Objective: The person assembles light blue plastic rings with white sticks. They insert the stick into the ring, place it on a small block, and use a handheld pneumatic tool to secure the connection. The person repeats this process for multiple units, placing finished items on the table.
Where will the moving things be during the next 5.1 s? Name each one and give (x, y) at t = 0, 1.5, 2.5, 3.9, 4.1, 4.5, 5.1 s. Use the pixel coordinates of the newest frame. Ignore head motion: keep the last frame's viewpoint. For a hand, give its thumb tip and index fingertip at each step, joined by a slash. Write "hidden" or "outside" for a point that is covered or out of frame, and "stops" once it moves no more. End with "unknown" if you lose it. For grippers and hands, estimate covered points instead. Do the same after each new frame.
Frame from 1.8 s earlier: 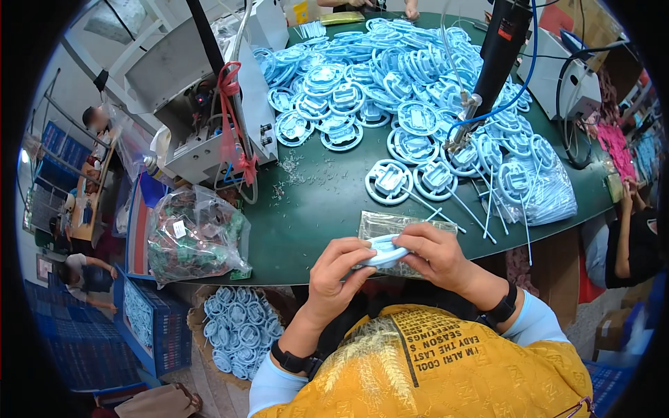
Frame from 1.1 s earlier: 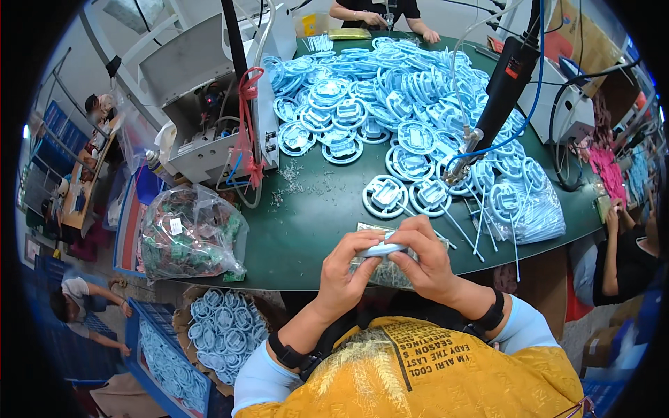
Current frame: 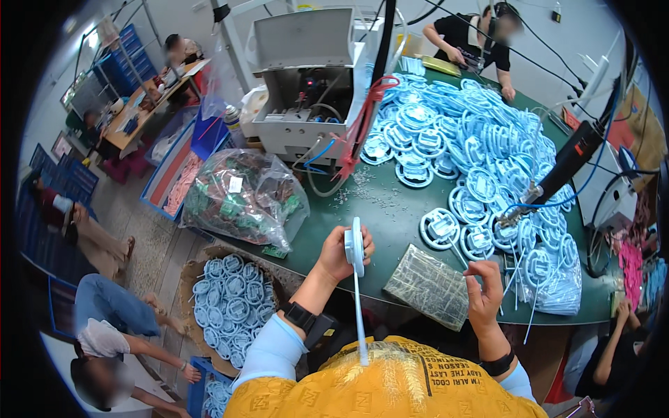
light blue plastic ring with stick: (355, 248) (401, 245) (409, 248) (424, 261) (431, 273) (426, 280) (387, 228)
left hand: (348, 225)/(363, 233) (401, 251)/(399, 221) (387, 230)/(392, 224) (409, 268)/(401, 214) (402, 275)/(397, 212) (395, 266)/(419, 239) (367, 234)/(366, 224)
right hand: (468, 277)/(472, 265) (398, 273)/(419, 265) (439, 261)/(452, 235) (444, 265)/(436, 266) (449, 287)/(441, 274) (451, 294)/(454, 262) (462, 234)/(458, 224)

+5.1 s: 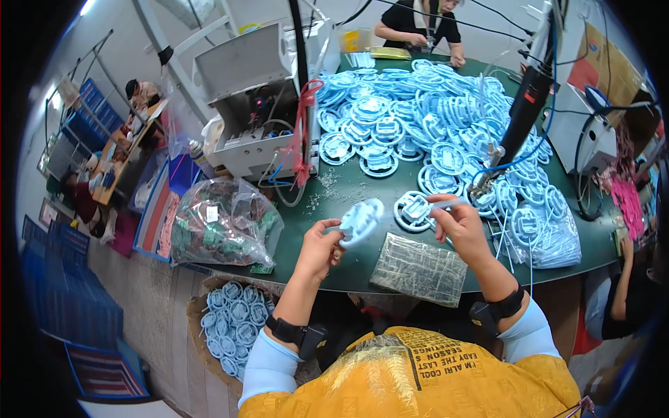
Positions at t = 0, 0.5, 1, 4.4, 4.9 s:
light blue plastic ring with stick: (361, 223) (341, 223) (271, 362) hidden hidden
left hand: (342, 233)/(340, 224) (327, 238)/(333, 234) (264, 375)/(267, 370) (184, 380)/(122, 316) (409, 272)/(413, 255)
right hand: (432, 211)/(427, 202) (440, 229)/(436, 225) (428, 264)/(425, 261) (614, 264)/(611, 235) (426, 233)/(434, 228)

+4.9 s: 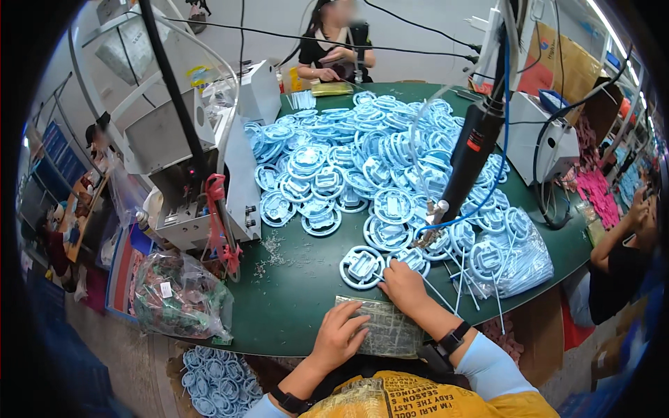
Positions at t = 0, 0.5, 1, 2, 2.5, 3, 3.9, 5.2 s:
light blue plastic ring with stick: (362, 268) (367, 286) (367, 299) (364, 326) (358, 325) (353, 324) (359, 325) (358, 323)
left hand: (366, 331)/(367, 316) (348, 307)/(336, 281) (346, 308)/(341, 286) (344, 326)/(349, 317) (337, 318)/(345, 308) (334, 321)/(342, 314) (361, 330)/(354, 319) (372, 348)/(356, 305)
right hand: (381, 285)/(388, 280) (400, 303)/(401, 301) (399, 315)/(401, 310) (402, 335)/(398, 328) (395, 339)/(391, 332) (375, 343)/(378, 326) (373, 336)/(374, 325) (457, 215)/(464, 179)

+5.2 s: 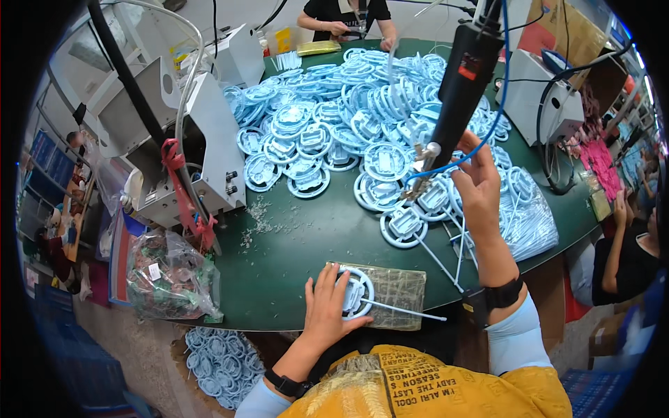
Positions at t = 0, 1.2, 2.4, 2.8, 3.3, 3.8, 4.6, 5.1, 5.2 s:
light blue plastic ring with stick: (350, 293) (361, 313) (361, 291) (362, 292) (357, 292) (359, 293) (359, 298) (351, 297) (351, 297)
black pneumatic screwdriver: (460, 92) (460, 107) (441, 146) (436, 161) (476, 144) (462, 164) (376, 180) (370, 169) (373, 167)
left hand: (367, 319)/(346, 273) (473, 128)/(460, 25) (368, 317)/(351, 274) (368, 317)/(352, 275) (347, 283)/(347, 272) (365, 320)/(349, 274) (369, 322)/(335, 268) (338, 304)/(304, 269) (296, 291)/(261, 269)
right hand: (455, 171)/(461, 130) (388, 165)/(417, 123) (386, 174)/(398, 126) (369, 192)/(386, 147) (403, 173)/(408, 98) (400, 190)/(413, 128) (321, 228)/(321, 178) (318, 216)/(325, 158) (320, 214)/(326, 156)

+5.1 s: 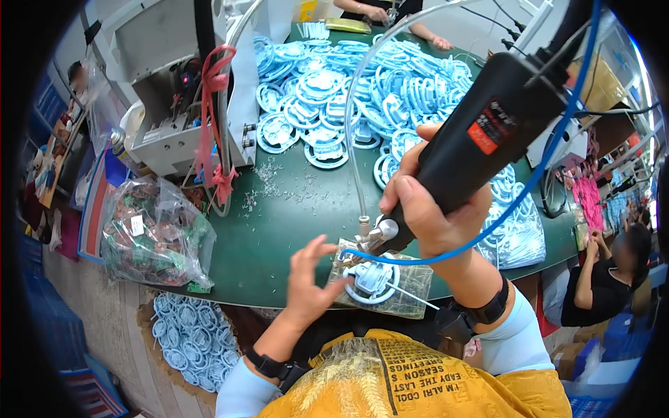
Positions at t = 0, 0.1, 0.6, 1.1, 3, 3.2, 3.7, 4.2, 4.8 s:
black pneumatic screwdriver: (468, 148) (469, 147) (491, 134) (511, 137) (538, 154) (550, 147) (556, 131) (541, 136) (442, 94)
left hand: (349, 283)/(320, 241) (321, 265)/(288, 235) (524, 147)/(506, 39) (338, 258)/(331, 242) (388, 299)/(383, 256) (387, 299)/(383, 255) (386, 297)/(383, 253) (394, 293)/(384, 241) (441, 187)/(431, 159)
right hand: (398, 183)/(418, 125) (400, 181)/(418, 123) (388, 193)/(423, 136) (454, 157)/(469, 112) (494, 167)/(506, 135) (507, 160)/(521, 119) (512, 144)/(586, 121) (500, 151)/(511, 111) (442, 207)/(459, 179)

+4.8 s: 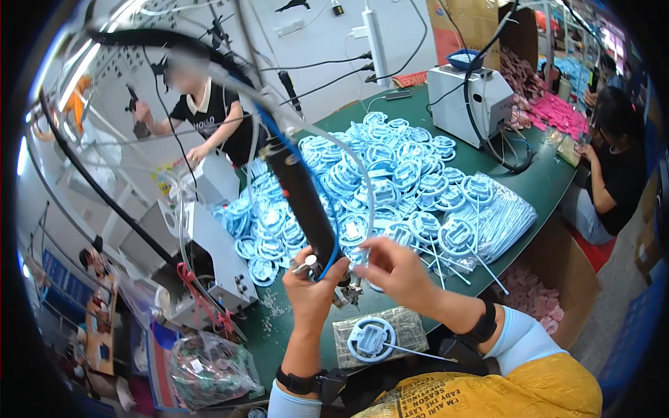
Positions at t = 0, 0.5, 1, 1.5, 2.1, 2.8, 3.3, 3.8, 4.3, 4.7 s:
black pneumatic screwdriver: (305, 204) (306, 195) (316, 198) (312, 197) (343, 200) (358, 187) (346, 214) (351, 213) (337, 217) (313, 230)
left hand: (344, 261)/(329, 247) (365, 250)/(349, 239) (373, 248)/(355, 236) (370, 253)/(354, 239) (388, 276)/(362, 250) (379, 363)/(356, 334) (389, 363)/(366, 329) (387, 363)/(366, 329) (387, 362)/(364, 328) (390, 360)/(353, 334)
right hand: (353, 273)/(358, 245) (359, 282)/(367, 263) (368, 280)/(368, 262) (387, 252)/(382, 230) (337, 250)/(339, 193) (334, 234)/(333, 199) (324, 255)/(320, 226) (328, 255)/(327, 230) (324, 260)/(318, 229) (296, 276)/(288, 240)

